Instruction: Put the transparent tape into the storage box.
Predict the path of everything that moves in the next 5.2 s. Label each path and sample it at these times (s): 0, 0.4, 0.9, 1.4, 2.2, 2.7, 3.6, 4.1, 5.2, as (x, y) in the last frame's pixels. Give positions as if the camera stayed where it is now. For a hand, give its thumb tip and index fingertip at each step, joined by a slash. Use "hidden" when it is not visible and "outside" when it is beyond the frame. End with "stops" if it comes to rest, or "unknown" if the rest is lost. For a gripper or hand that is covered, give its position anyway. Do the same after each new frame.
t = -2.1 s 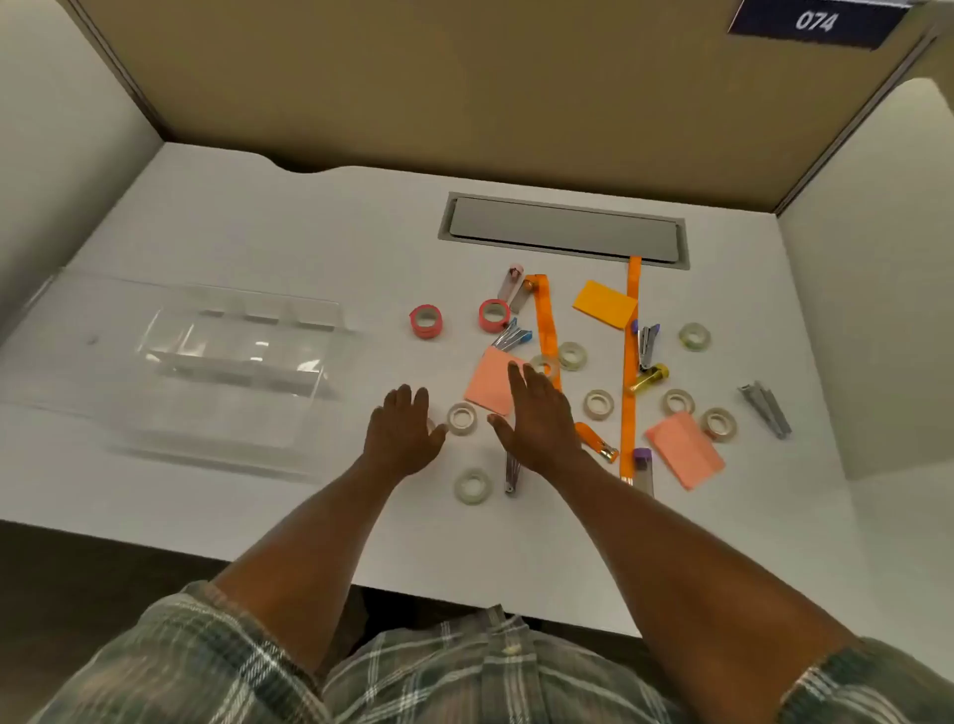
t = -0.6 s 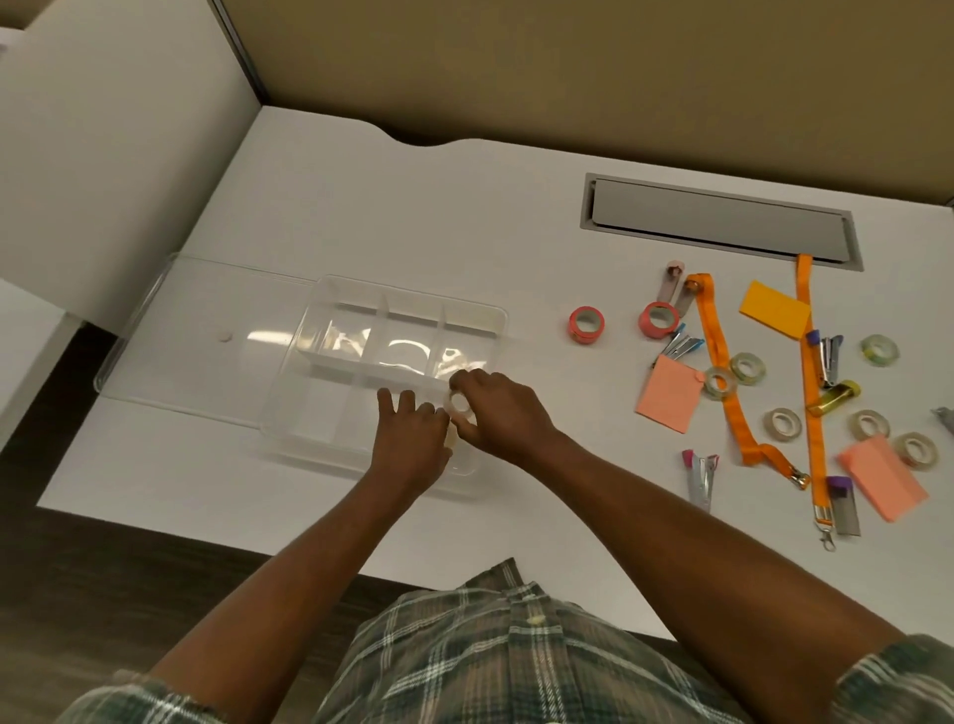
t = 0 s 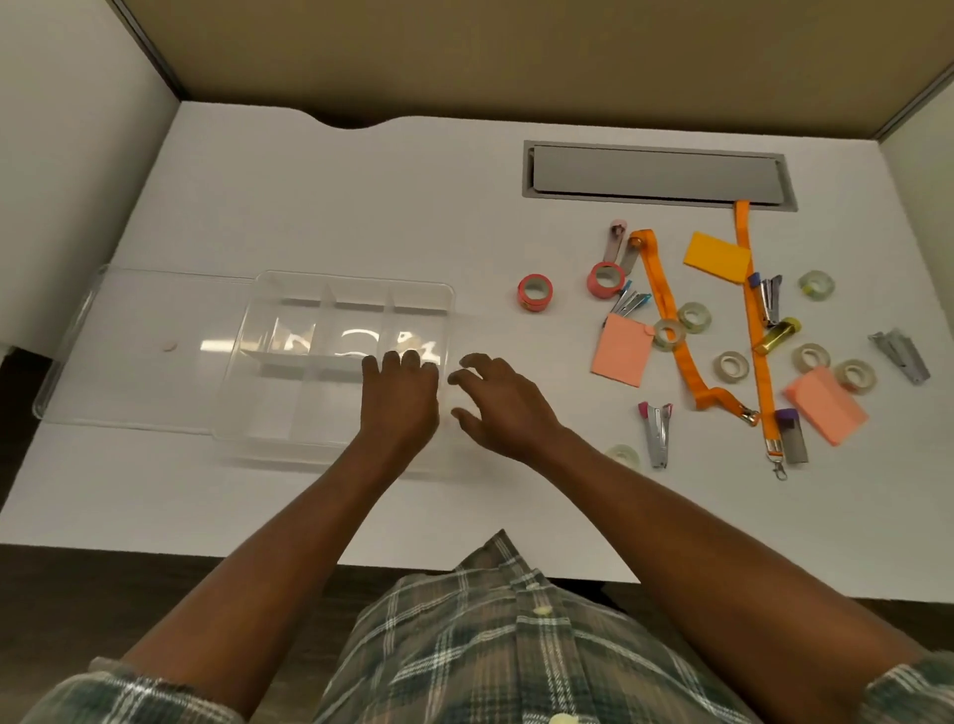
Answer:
clear tape roll: (622, 458) (622, 458) (631, 458) (613, 457) (449, 413) (405, 426) stops
clear tape roll: (730, 366) (730, 366) (730, 366) (660, 369) (508, 375) (411, 409) hidden hidden hidden
clear tape roll: (668, 334) (668, 334) (668, 334) (668, 334) (668, 334) (668, 334) (668, 334) (668, 334) (668, 378)
clear tape roll: (693, 316) (693, 316) (693, 316) (693, 316) (693, 316) (693, 316) (693, 316) (693, 316) (706, 358)
left hand: (435, 390)/(427, 378) (606, 473)/(590, 426) (630, 474)/(628, 440) (625, 475)/(612, 438) (467, 431)/(441, 396) (422, 434)/(387, 407) (619, 376)/(601, 352) (680, 396)/(668, 365) (668, 382)/(685, 357)
right hand: (465, 410)/(464, 378) (650, 414)/(652, 393) (745, 415)/(750, 389) (731, 376)/(729, 350) (514, 363)/(490, 355) (424, 403)/(389, 383) (629, 375)/(620, 345) (721, 375)/(712, 339) (700, 362)/(710, 335)

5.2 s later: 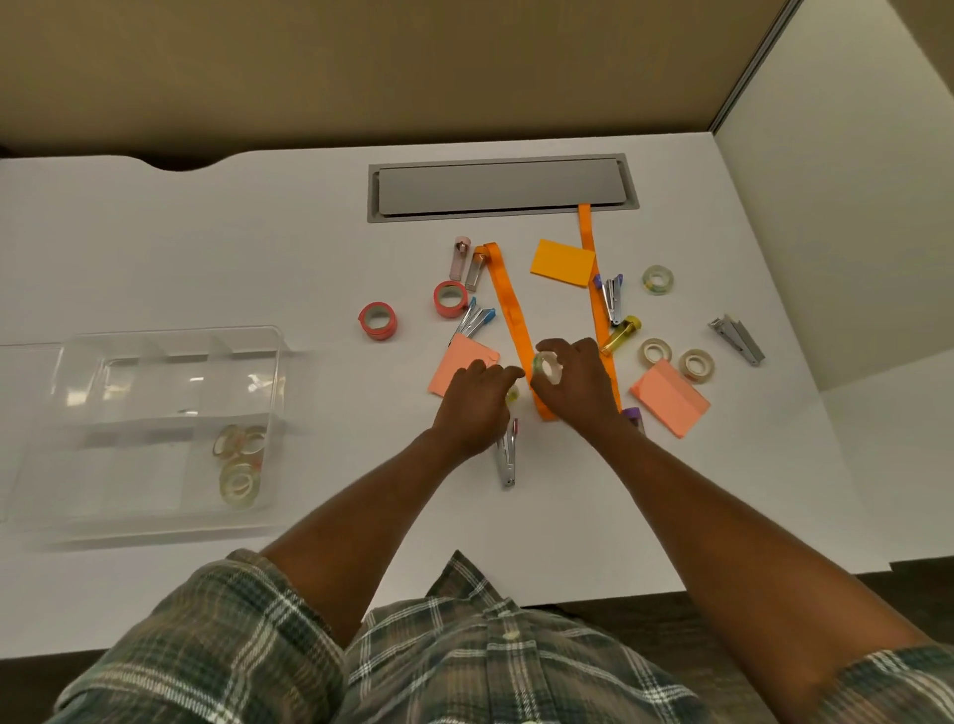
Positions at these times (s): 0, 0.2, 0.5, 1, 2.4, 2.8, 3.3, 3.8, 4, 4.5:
clear tape roll: (511, 393) (475, 373) (330, 391) (198, 457) hidden hidden hidden hidden hidden hidden
clear tape roll: (547, 367) (510, 363) (389, 369) (238, 433) hidden hidden hidden hidden hidden hidden
clear tape roll: (656, 352) (656, 352) (656, 352) (656, 352) (656, 352) (656, 352) (647, 353) (650, 333) (623, 362) (594, 385)
left hand: (501, 399)/(517, 371) (459, 378)/(469, 355) (308, 377)/(328, 365) (191, 457)/(191, 440) (461, 434)/(452, 412) (551, 438)/(545, 417) (575, 451)/(571, 429) (620, 418)/(605, 369) (643, 389)/(626, 326) (633, 394)/(607, 359)
right hand: (532, 375)/(541, 345) (497, 358)/(500, 346) (383, 360)/(374, 362) (214, 453)/(209, 417) (474, 429)/(470, 392) (603, 414)/(603, 385) (645, 365)/(659, 341) (644, 337)/(661, 321) (634, 349)/(635, 345) (683, 373)/(699, 341)

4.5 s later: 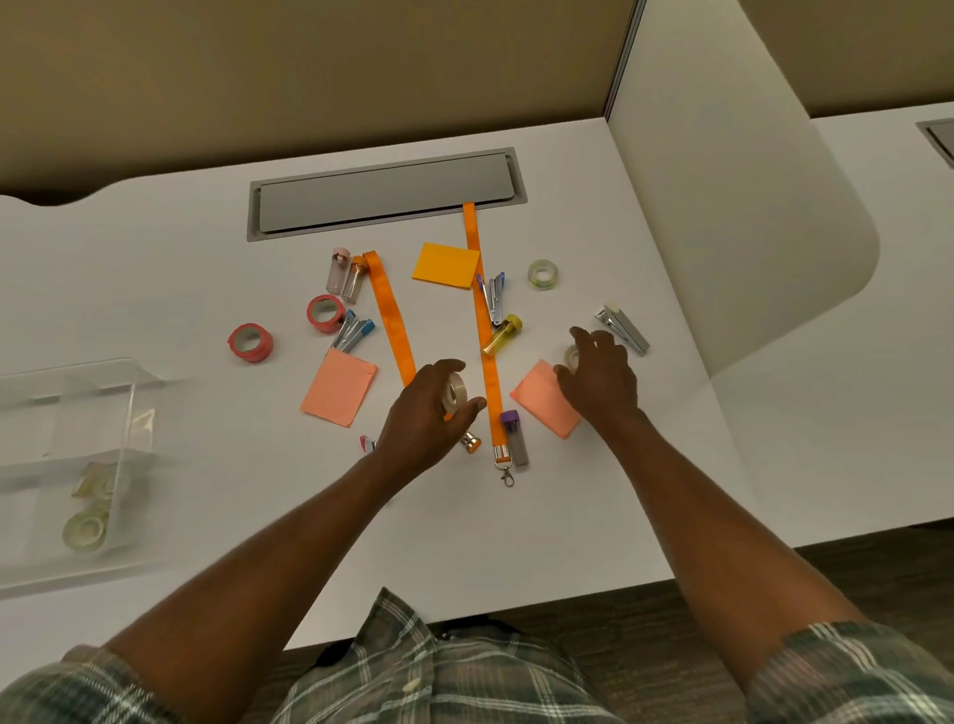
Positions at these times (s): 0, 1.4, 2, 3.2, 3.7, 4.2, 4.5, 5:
clear tape roll: (453, 393) (143, 490) (79, 518) hidden hidden hidden hidden hidden
clear tape roll: (574, 358) (194, 431) (89, 484) hidden hidden hidden hidden hidden
greenish clear tape roll: (543, 273) (543, 273) (543, 273) (543, 273) (543, 273) (541, 290) (536, 316) (315, 405)
left hand: (483, 400)/(462, 365) (153, 492)/(129, 461) (87, 540)/(50, 509) (348, 440)/(335, 399) (355, 442)/(339, 399) (357, 442)/(341, 399) (356, 443)/(341, 400) (308, 451)/(283, 399)
right hand: (560, 370)/(578, 335) (160, 433)/(160, 419) (73, 505)/(58, 472) (424, 437)/(425, 404) (533, 327)/(546, 290) (541, 305)/(551, 291) (530, 327)/(544, 322) (303, 408)/(316, 416)

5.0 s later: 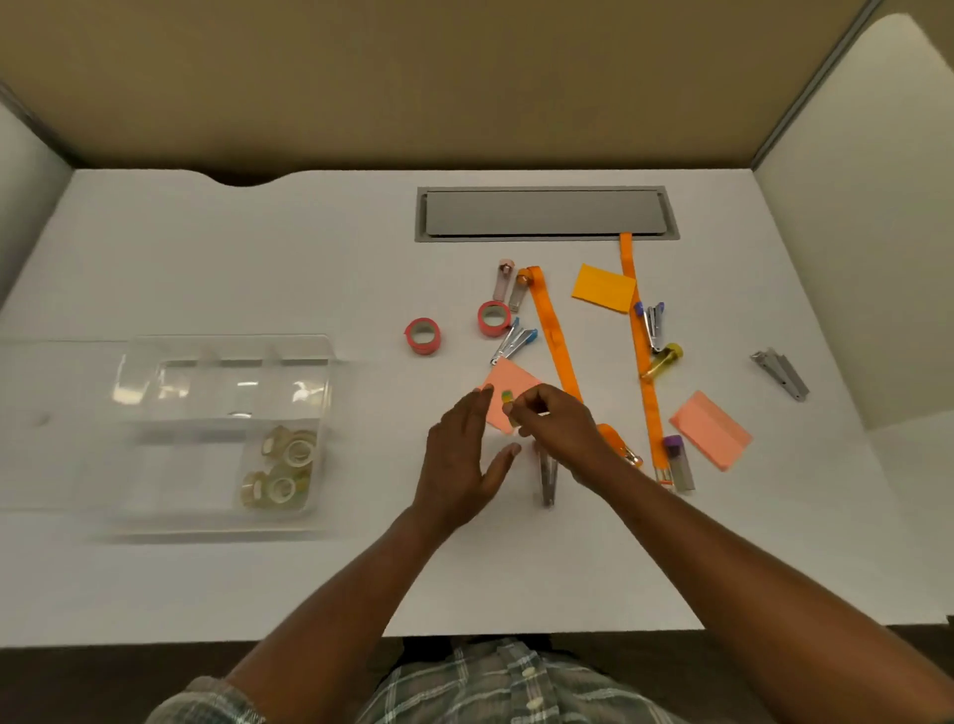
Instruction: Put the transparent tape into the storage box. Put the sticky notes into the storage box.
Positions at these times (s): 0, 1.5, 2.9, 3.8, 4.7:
greenish clear tape roll: (510, 403) (331, 464) hidden hidden hidden
pink sticky note pad: (507, 387) (507, 387) (569, 387) (604, 398) (583, 371)
pink sticky note pad: (711, 430) (711, 430) (687, 415) (706, 388) hidden
left hand: (511, 446)/(487, 394) (329, 480)/(304, 433) (562, 400)/(561, 394) (597, 411)/(595, 405) (574, 383)/(554, 365)
right hand: (507, 404)/(514, 414) (340, 451)/(362, 462) (692, 416)/(719, 396) (712, 399)/(718, 395) (604, 364)/(591, 359)

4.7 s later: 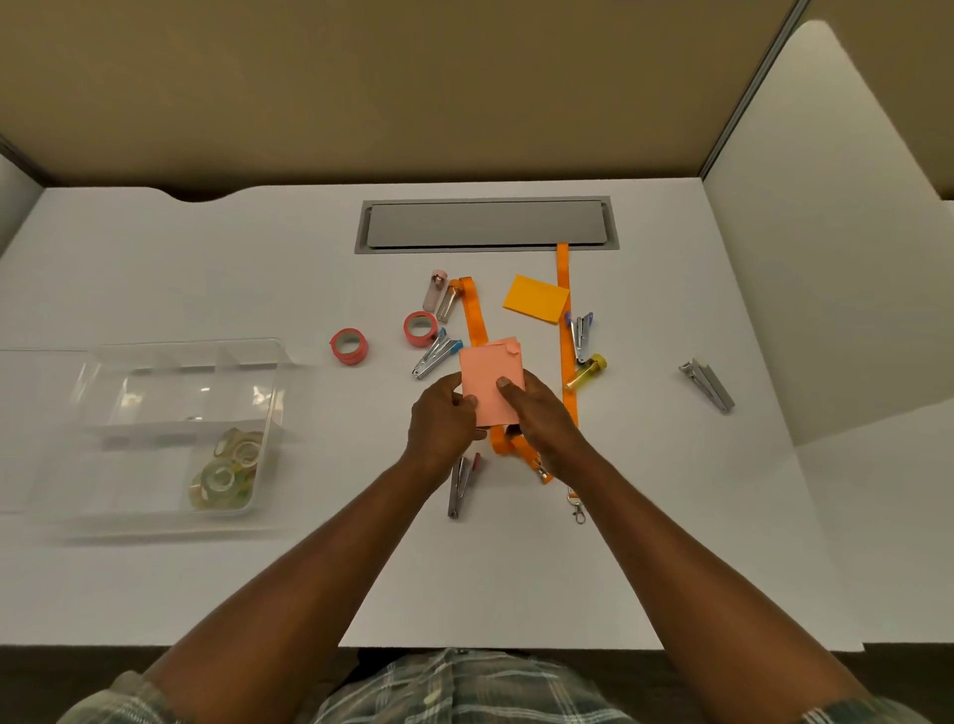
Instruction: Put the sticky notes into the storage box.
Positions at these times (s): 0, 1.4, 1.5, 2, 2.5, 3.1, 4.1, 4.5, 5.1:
pink sticky note pad: (492, 382) (434, 382) (434, 388) (423, 412) (423, 392) (398, 409) (327, 425) (238, 385) (223, 379)
orange-yellow sticky note pad: (537, 299) (509, 315) (506, 323) (505, 344) (495, 337) (391, 367) (328, 392) (225, 345) (197, 349)
left hand: (471, 394)/(459, 376) (412, 395)/(411, 388) (413, 400)/(411, 393) (401, 426)/(403, 415) (399, 407)/(400, 397) (373, 412)/(374, 401) (293, 430)/(305, 421) (217, 393)/(220, 392) (208, 377)/(215, 377)
right hand: (501, 375)/(499, 370) (527, 324)/(529, 302) (510, 330)/(529, 306) (503, 352)/(530, 320) (488, 341)/(508, 321) (417, 399)/(425, 385) (365, 423)/(366, 419) (293, 385)/(280, 361) (269, 421)/(287, 387)

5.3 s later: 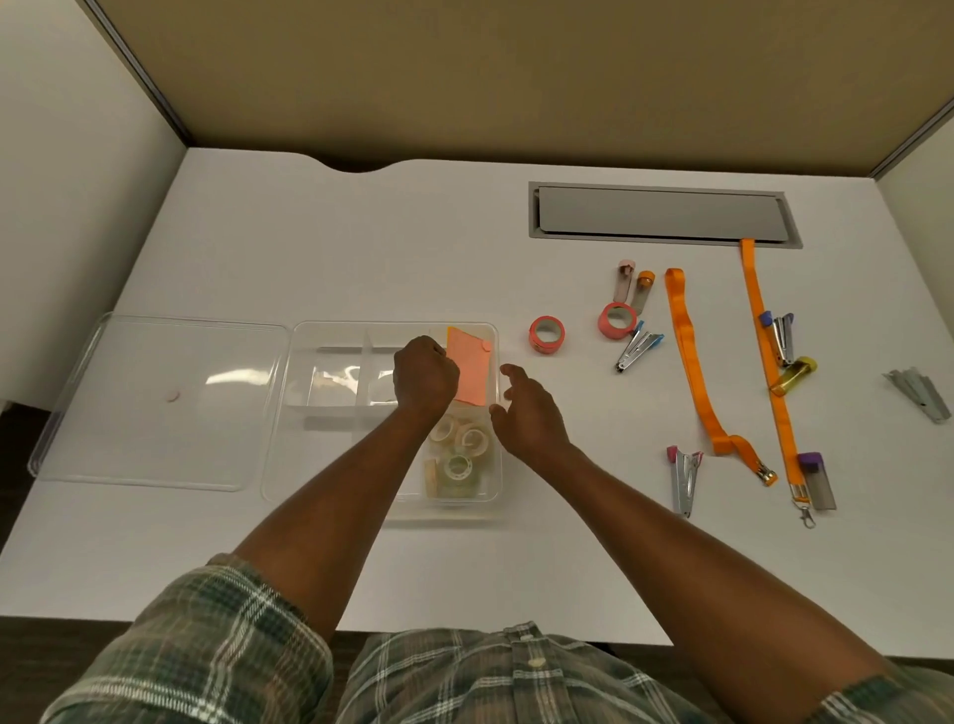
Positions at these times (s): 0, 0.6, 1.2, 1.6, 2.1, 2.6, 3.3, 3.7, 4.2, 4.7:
orange-yellow sticky note pad: (452, 334) (468, 339) (466, 370) (476, 377) (466, 378) stops
red tape roll: (546, 334) (546, 334) (546, 334) (546, 334) (545, 333) (542, 365) (468, 353) (398, 364) (398, 395) (397, 392)
red tape roll: (617, 319) (617, 319) (617, 319) (617, 319) (617, 319) (617, 319) (602, 319) (432, 319) (410, 360) (412, 357)
left hand: (435, 363)/(443, 363) (443, 338)/(436, 321) (443, 372)/(448, 376) (445, 367)/(447, 355) (478, 384)/(467, 373) (563, 384)/(541, 331) (470, 356)/(458, 357) (406, 384)/(395, 373) (405, 397)/(396, 387) (500, 379)/(489, 365)
right hand: (495, 405)/(504, 370) (488, 328)/(483, 333) (496, 381)/(502, 346) (498, 382)/(504, 347) (543, 367)/(544, 340) (554, 369)/(546, 377) (610, 324)/(608, 312) (445, 337)/(441, 326) (424, 364)/(410, 344) (516, 385)/(514, 363)

